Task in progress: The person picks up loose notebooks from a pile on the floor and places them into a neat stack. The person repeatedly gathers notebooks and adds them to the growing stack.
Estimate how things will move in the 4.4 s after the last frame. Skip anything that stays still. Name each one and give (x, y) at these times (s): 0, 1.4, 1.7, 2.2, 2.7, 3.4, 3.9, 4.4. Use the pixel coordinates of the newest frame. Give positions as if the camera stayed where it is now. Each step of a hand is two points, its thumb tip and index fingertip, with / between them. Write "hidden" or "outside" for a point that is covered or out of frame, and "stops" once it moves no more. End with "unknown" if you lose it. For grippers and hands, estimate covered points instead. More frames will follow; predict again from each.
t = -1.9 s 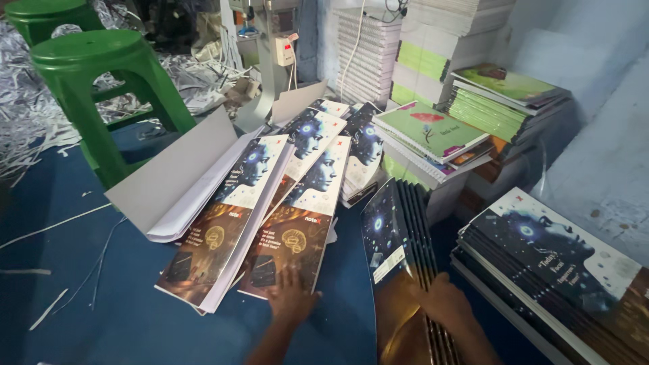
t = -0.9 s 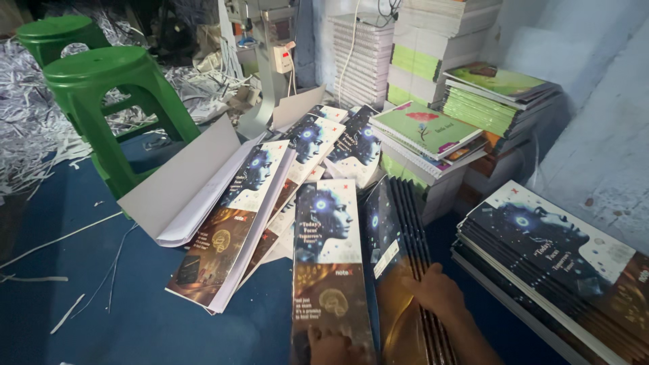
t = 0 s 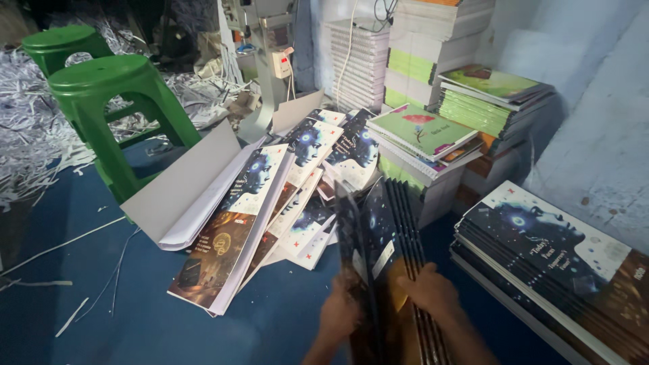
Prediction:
bundle of long blue-and-brown notebooks: (406, 276) (397, 271) (413, 286) (460, 325) (486, 346) (487, 342) (476, 332) (488, 339)
left hand: (353, 299)/(342, 275) (360, 289)/(368, 265) (378, 287)/(393, 249) (425, 323)/(439, 278) (435, 320)/(444, 284) (425, 301)/(433, 267) (337, 241)/(342, 238) (358, 247)/(367, 248)
right hand: (401, 279)/(429, 273) (399, 280)/(416, 275) (423, 299)/(437, 282) (482, 345)/(485, 309) (467, 348)/(496, 323) (464, 348)/(493, 323) (463, 355)/(492, 313) (463, 360)/(493, 313)

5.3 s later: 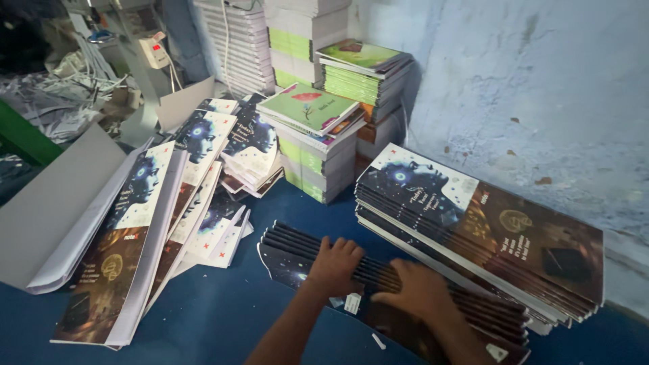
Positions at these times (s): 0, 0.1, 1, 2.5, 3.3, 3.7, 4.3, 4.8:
left hand: (359, 292)/(361, 253) (359, 292)/(361, 252) (361, 298)/(359, 247) (358, 291)/(347, 249) (334, 277)/(311, 247) (335, 277)/(311, 246) (344, 292)/(339, 239) (361, 292)/(353, 258)
right hand: (380, 295)/(398, 266) (403, 291)/(424, 279) (554, 302)/(501, 292) (381, 301)/(407, 272) (391, 306)/(412, 263) (427, 316)/(449, 273) (427, 311)/(448, 277) (421, 312)/(445, 276)

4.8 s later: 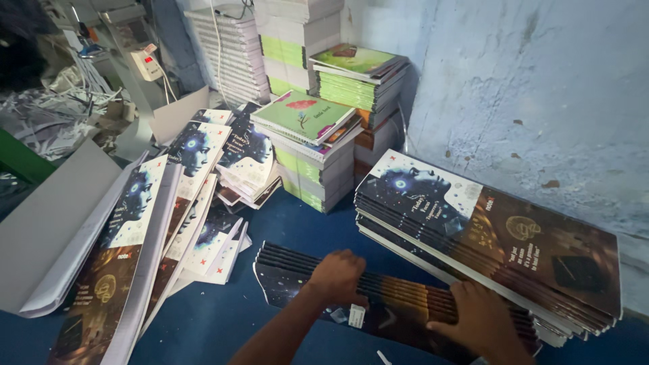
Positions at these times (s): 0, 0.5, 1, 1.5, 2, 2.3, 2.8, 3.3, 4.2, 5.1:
bundle of long blue-and-brown notebooks: (390, 302) (387, 303) (393, 322) (427, 291) (381, 264) (367, 259) (369, 257) (418, 249) (482, 176) (481, 208)
left hand: (365, 307)/(355, 271) (361, 312)/(354, 279) (374, 301)/(344, 301) (382, 284)/(379, 308) (344, 253)/(372, 266) (325, 253)/(358, 262) (328, 264)/(351, 263) (392, 283)/(396, 261) (453, 190)/(456, 185) (459, 213)/(462, 220)
right hand: (427, 326)/(450, 287) (382, 315)/(387, 283) (388, 329)/(391, 311) (398, 328)/(396, 324) (399, 283)/(377, 280) (408, 231)/(398, 207) (361, 221)/(387, 221) (398, 203)/(420, 206) (542, 225)/(519, 222) (513, 248)/(515, 249)

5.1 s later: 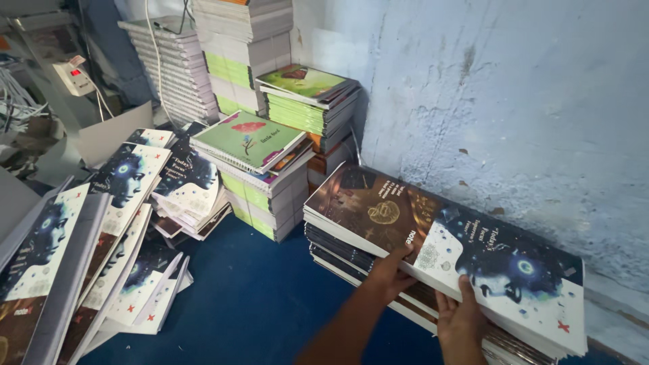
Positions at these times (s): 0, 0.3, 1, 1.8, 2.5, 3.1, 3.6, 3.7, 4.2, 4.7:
bundle of long blue-and-brown notebooks: (431, 238) (430, 239) (426, 241) (425, 237) (422, 233) (421, 236) (419, 233) (419, 234) (420, 228) (425, 225)
left hand: (408, 246)/(413, 251) (396, 244)/(392, 273) (395, 247)/(392, 263) (393, 248)/(392, 265) (393, 245)/(391, 260) (393, 245)/(392, 259) (391, 242)/(390, 250) (390, 242)/(389, 247) (318, 262)/(320, 272) (213, 293)/(212, 295)
right hand: (463, 279)/(466, 279) (461, 281)/(467, 284) (427, 271)/(430, 268) (420, 259)/(427, 249) (423, 252)/(434, 212) (422, 250)/(433, 216) (412, 247)/(432, 217) (410, 248)/(432, 218) (376, 239)/(387, 207) (265, 305)/(274, 286)

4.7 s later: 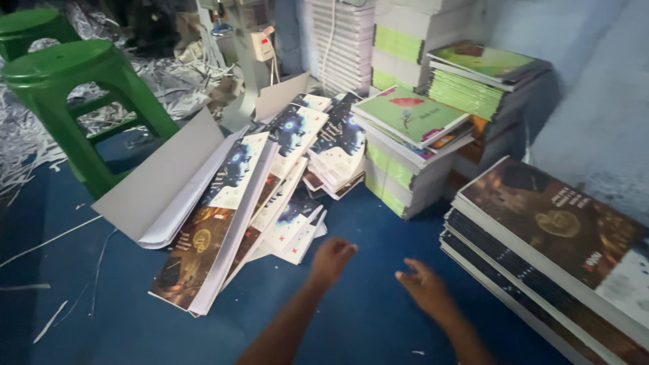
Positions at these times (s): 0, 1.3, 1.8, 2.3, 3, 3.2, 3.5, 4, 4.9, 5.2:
long blue-and-brown notebook: (216, 218) (273, 236) (303, 265) (306, 267) (342, 279) (360, 276) (374, 268) (387, 248) (375, 241) (368, 235)
left hand: (353, 247)/(348, 249) (313, 267)/(307, 253) (362, 298)/(349, 285) (307, 290)/(281, 283) (338, 292)/(333, 285) (360, 281)/(349, 275) (385, 266)/(380, 267) (281, 230)/(272, 216) (252, 228)/(239, 220) (253, 227)/(236, 213)
right hand: (397, 275)/(405, 260) (375, 288)/(382, 282) (375, 313)/(380, 312) (389, 342)/(376, 324) (409, 338)/(413, 327) (389, 314)/(395, 306) (386, 302)/(394, 288) (412, 279)/(418, 268) (399, 273)/(411, 268) (391, 266)/(401, 257)

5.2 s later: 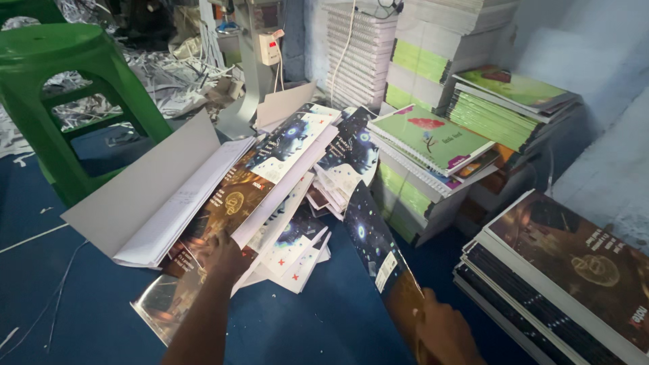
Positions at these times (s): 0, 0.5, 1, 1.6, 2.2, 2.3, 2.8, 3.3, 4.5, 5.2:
long blue-and-brown notebook: (391, 274) (388, 273) (393, 279) (395, 278) (394, 281) (392, 282) (406, 300) (415, 311) (423, 307) (417, 315)
long blue-and-brown notebook: (261, 182) (272, 227) (295, 265) (304, 270) (350, 301) (360, 300) (386, 311) (396, 323) (405, 320) (398, 330)
left hand: (254, 254)/(234, 236) (303, 304)/(297, 300) (355, 349)/(349, 345) (296, 309)/(268, 307) (354, 336)/(337, 310) (374, 334)/(351, 299) (410, 323)/(390, 303) (388, 319)/(395, 301) (385, 270)/(389, 265) (376, 278)/(380, 261)
right hand: (416, 311)/(426, 299) (412, 310)/(422, 298) (413, 315)/(423, 305) (414, 313)/(423, 298) (411, 315)/(421, 303) (408, 315)/(418, 306) (410, 304)/(411, 307) (402, 312)/(423, 305) (425, 307)/(425, 300) (425, 316)/(424, 306)

